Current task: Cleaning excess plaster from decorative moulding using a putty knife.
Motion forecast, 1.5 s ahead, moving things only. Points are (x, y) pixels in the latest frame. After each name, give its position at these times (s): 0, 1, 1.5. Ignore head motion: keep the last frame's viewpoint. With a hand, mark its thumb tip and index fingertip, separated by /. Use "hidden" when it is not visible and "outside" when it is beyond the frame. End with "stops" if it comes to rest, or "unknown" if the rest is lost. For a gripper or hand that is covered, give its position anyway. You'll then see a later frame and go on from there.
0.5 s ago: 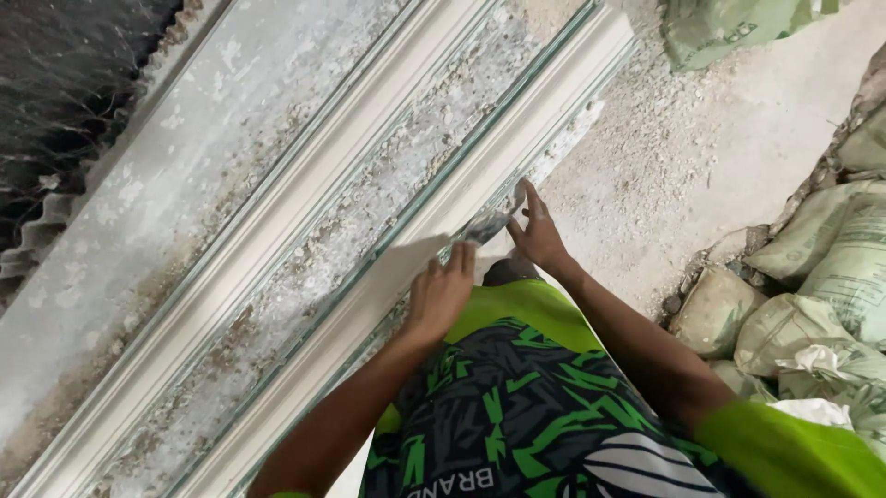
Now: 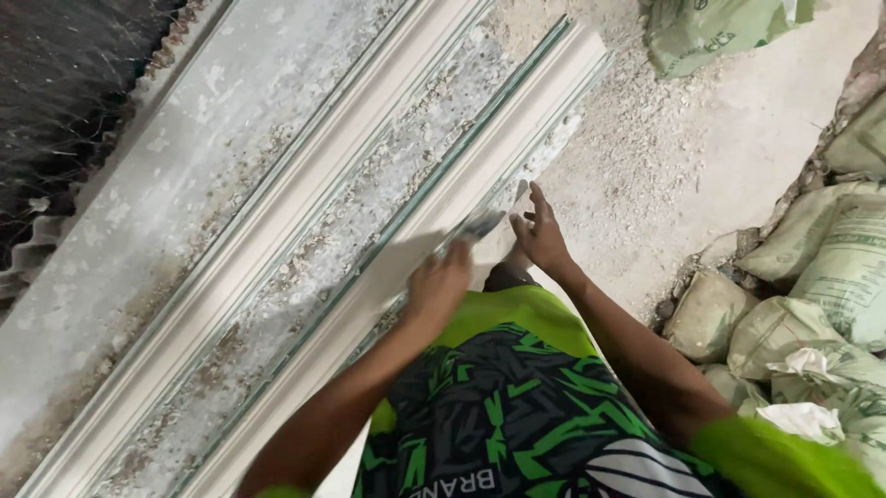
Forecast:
metal putty knife: (480, 227) (444, 265) (456, 262)
left hand: (453, 262)/(457, 243) (427, 299)/(431, 272) (426, 296)/(439, 267)

